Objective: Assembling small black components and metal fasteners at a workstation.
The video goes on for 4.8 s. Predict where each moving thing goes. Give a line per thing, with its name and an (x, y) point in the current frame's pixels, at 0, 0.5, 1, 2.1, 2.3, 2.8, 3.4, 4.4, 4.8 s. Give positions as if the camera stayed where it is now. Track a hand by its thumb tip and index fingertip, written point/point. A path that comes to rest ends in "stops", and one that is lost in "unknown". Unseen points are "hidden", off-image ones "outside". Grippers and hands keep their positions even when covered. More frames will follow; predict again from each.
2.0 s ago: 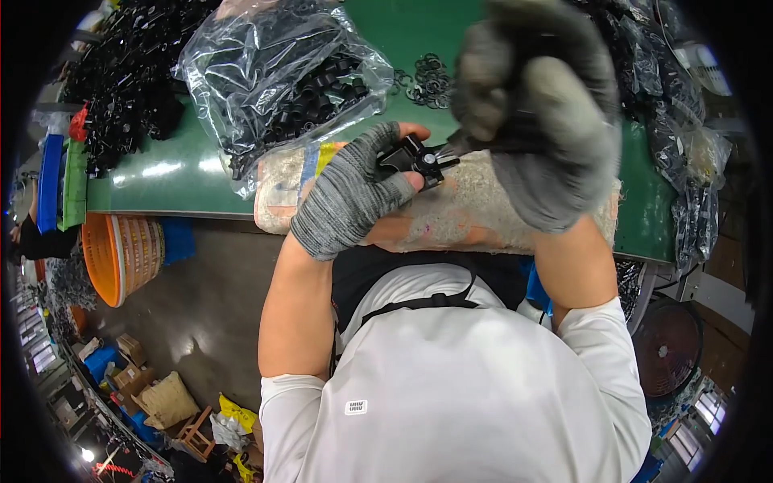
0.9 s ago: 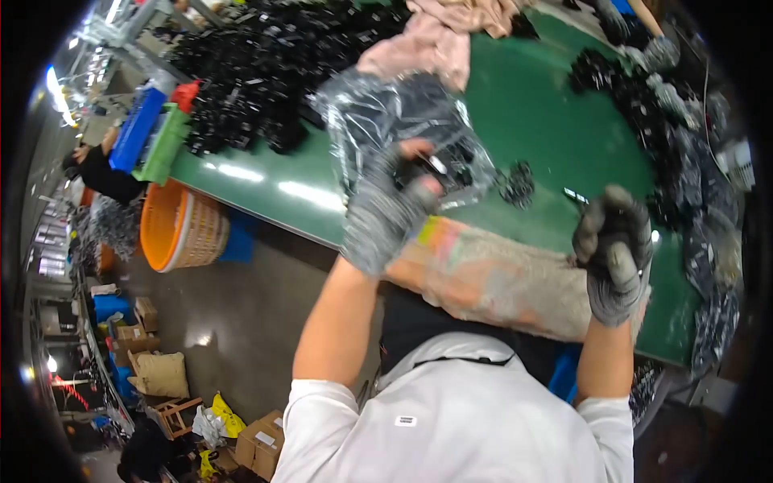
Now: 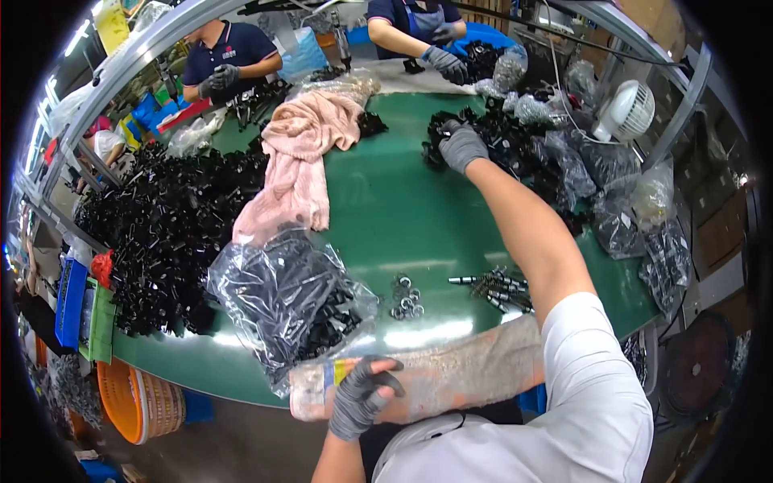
black metal bracket: hidden (452, 235) (467, 379) (444, 387) (437, 390) (419, 384) (423, 391) (399, 395) (399, 392)
metal pin with spring: hidden hidden hidden hidden hidden (508, 327) (431, 397) (398, 396) (399, 395)
left hand: (392, 391)/(389, 362) (423, 362)/(403, 324) (472, 405)/(435, 350) (451, 404)/(428, 367) (444, 406)/(422, 370) (427, 399)/(410, 368) (429, 402)/(420, 372) (400, 395)/(393, 382) (396, 398)/(393, 379)
right hand: (447, 141)/(449, 127) (461, 233)/(448, 228) (493, 373)/(483, 364) (521, 297)/(518, 282) (525, 299)/(525, 283) (511, 337)/(511, 326) (450, 396)/(439, 389) (442, 320)/(424, 301) (456, 326)/(441, 291)

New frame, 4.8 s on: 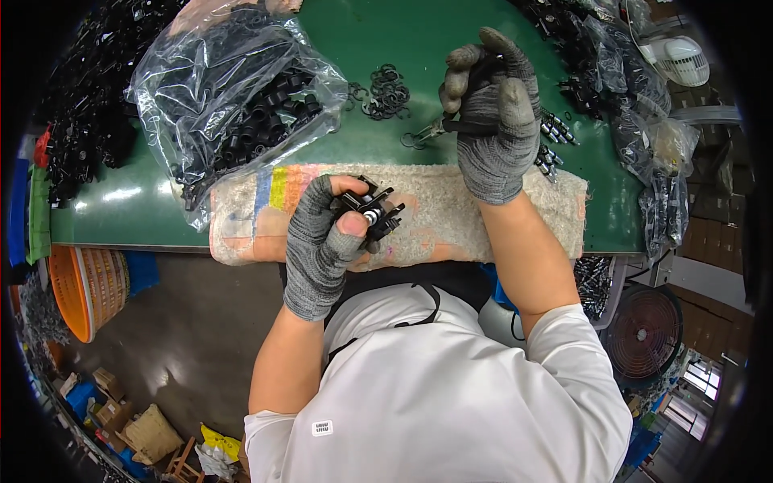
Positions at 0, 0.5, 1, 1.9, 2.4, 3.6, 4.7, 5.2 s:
black metal bracket: (371, 211) (373, 209) (374, 210) (421, 205) (423, 204) (399, 227) (383, 224) (403, 219)
snap ring pliers: (449, 126) (444, 124) (471, 122) (517, 200) (508, 203) (484, 303) (441, 266) (501, 217)
metal pin with spring: (370, 217) (371, 214) (373, 215) (445, 200) (443, 200) (415, 226) hidden hidden
black snap ring: (408, 140) (408, 137) (438, 133) hidden hidden hidden hidden hidden
left hand: (366, 217)/(360, 190) (364, 209)/(364, 192) (369, 214)/(361, 187) (424, 227)/(426, 178) (427, 224)/(429, 175) (412, 250)/(400, 195) (389, 241)/(391, 196) (416, 208)/(409, 193)
right hand: (514, 89)/(487, 34) (497, 89)/(477, 37) (518, 79)/(501, 41) (651, 149)/(590, 59) (627, 127)/(561, 51) (596, 312)/(574, 98) (424, 230)/(414, 227) (649, 133)/(581, 57)

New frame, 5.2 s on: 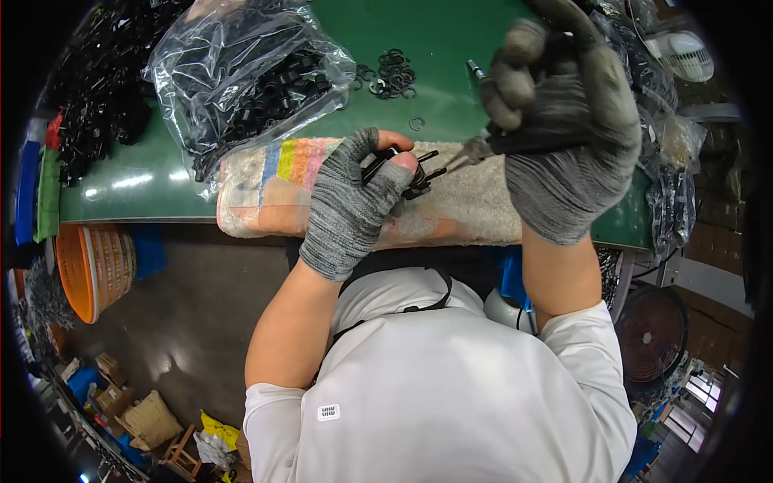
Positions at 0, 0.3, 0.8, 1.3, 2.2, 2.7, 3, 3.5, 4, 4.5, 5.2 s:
black metal bracket: (405, 173) (407, 168) (398, 176) (381, 176) (425, 175) (429, 174) (219, 26) hidden hidden hidden hidden
snap ring pliers: (493, 145) (456, 150) (395, 189) (439, 169) (499, 143) (536, 171) (626, 207) hidden hidden hidden hidden
bunch of black metal brackets: hidden hidden hidden hidden hidden hidden hidden outside outside (499, 15) (499, 15)
left hand: (417, 160)/(412, 149) (414, 160)/(408, 144) (403, 197)/(408, 151) (406, 189)/(405, 146) (438, 175)/(427, 153) (435, 176)/(429, 152) (217, 27)/(201, 14) outside (396, 92)/(387, 82) (396, 55)/(396, 40) (399, 79)/(391, 71)
right hand: (614, 51)/(553, 7) (490, 48)/(480, 20) (545, 206)/(432, 31) (505, 215)/(411, 67) (563, 31)/(529, 4) (609, 132)/(552, 21) (706, 216)/(659, 71) (630, 60)/(628, 42) outside outside outside

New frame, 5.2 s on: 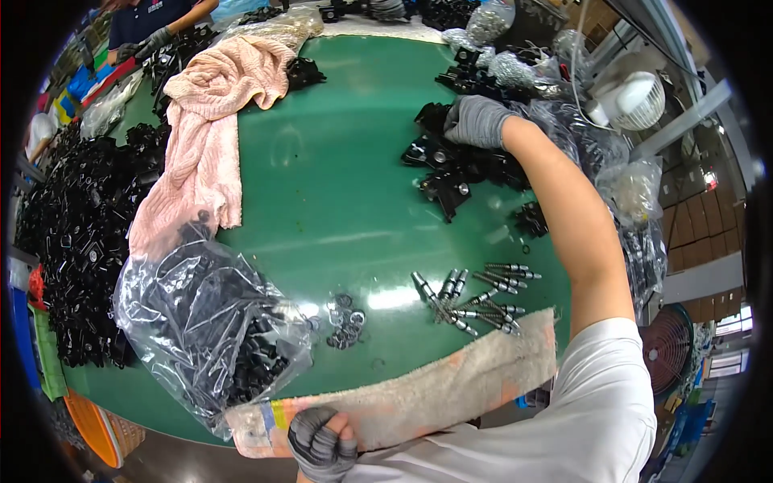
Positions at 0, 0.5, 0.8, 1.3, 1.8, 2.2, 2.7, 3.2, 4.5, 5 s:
black metal bracket: hidden hidden (479, 155) (430, 448) (427, 438) (410, 437) (408, 437) (414, 463) (356, 470) (357, 469)
snap ring pliers: hidden hidden hidden hidden hidden hidden (520, 424) hidden (400, 468) (408, 446)
metal pin with spring: hidden hidden hidden hidden hidden hidden (478, 430) hidden (354, 473) (355, 472)
black snap ring: (377, 363) (377, 363) (377, 363) (377, 363) (377, 363) (377, 363) (377, 363) (377, 363) (377, 363) (392, 359)
left hand: (352, 426)/(344, 419) (361, 451)/(356, 445) (369, 461)/(366, 456) (446, 454)/(409, 429) (448, 442)/(402, 424) (427, 440)/(383, 422) (405, 448)/(386, 426) (388, 470)/(389, 463) outside/(343, 453) outside/(339, 448)
right hand: (451, 135)/(450, 129) (470, 161)/(469, 138) (492, 153)/(504, 132) (447, 452)/(444, 433) (542, 308)/(542, 286) (541, 318)/(546, 294) (503, 423)/(496, 418) (459, 477)/(442, 473) (419, 473)/(405, 431) (426, 448)/(419, 402)

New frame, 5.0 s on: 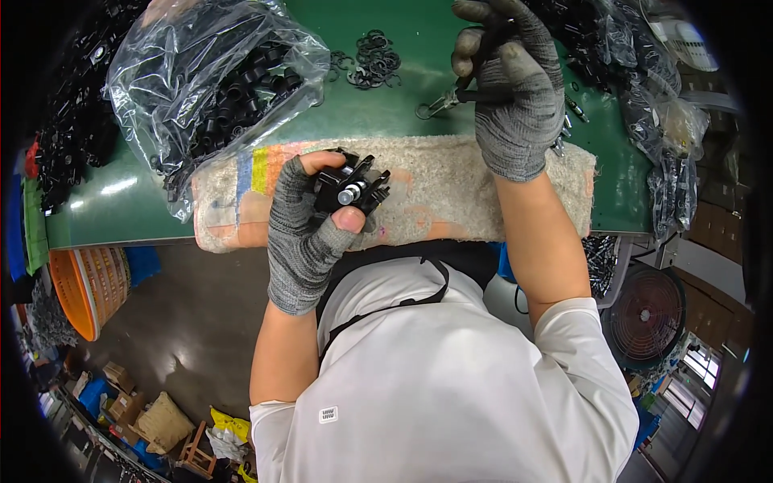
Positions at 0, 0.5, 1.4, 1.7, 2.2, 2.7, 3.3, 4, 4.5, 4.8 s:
black metal bracket: (353, 187) (331, 184) (346, 208) (387, 190) (381, 196) (387, 192) (360, 227) (312, 247) (314, 248) (309, 258)
snap ring pliers: (465, 95) (446, 89) (484, 162) (489, 215) (467, 243) (460, 241) (358, 477) hidden hidden hidden
metal pin with spring: (348, 194) (329, 190) (365, 203) (409, 186) (409, 189) (410, 190) (377, 223) (323, 245) (325, 244) (321, 256)
left hand: (360, 212)/(332, 158) (341, 204)/(321, 150) (357, 231)/(346, 173) (386, 214)/(380, 156) (376, 214)/(377, 160) (392, 202)/(388, 160) (374, 252)/(354, 193) (325, 268)/(298, 205) (321, 274)/(309, 207) (324, 290)/(308, 220)
right hand: (514, 43)/outside (502, 59)/(508, 4) unknown

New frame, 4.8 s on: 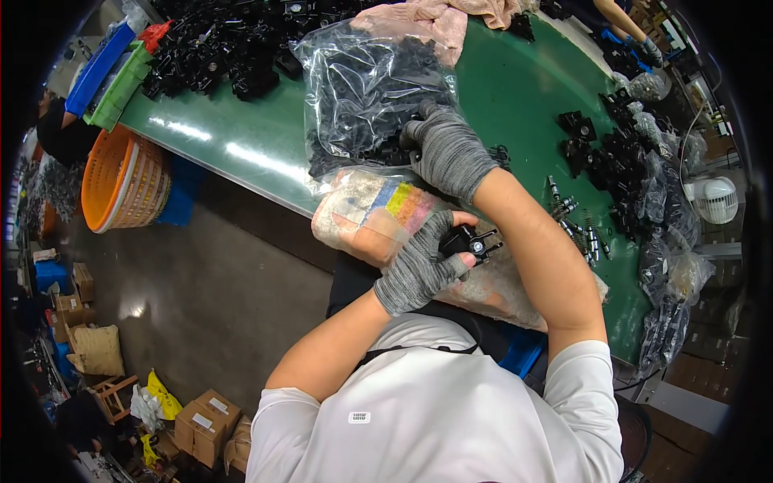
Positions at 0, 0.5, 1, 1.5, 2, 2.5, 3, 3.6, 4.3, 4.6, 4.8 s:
black metal bracket: (469, 244) (477, 228) (485, 231) (505, 235) (498, 232) (484, 223) (508, 239) (513, 242) (504, 217) outside hidden
snap ring pliers: hidden (524, 223) (532, 262) (560, 221) (564, 231) (574, 235) (583, 237) (583, 234) (619, 263) (645, 298) (643, 248)
metal pin with spring: (477, 245) (486, 228) hidden hidden hidden hidden hidden hidden (513, 216) hidden hidden
left hand: (476, 261)/(472, 225) (478, 240)/(478, 210) (493, 240)/(497, 216) (510, 228)/(506, 223) (502, 244)/(506, 220) (501, 249)/(507, 210) (518, 241)/(514, 223) (522, 245)/(516, 229) (508, 214)/(504, 187) outside outside
right hand: (419, 151)/(409, 139) (512, 209)/(501, 193) (512, 248)/(506, 221) (614, 171)/(596, 150) (621, 226)/(604, 158) (561, 267)/(538, 220) (635, 213)/(617, 163) (626, 193)/(619, 163) (666, 266)/(666, 201) (674, 287)/(680, 233) (657, 226)/(665, 197)

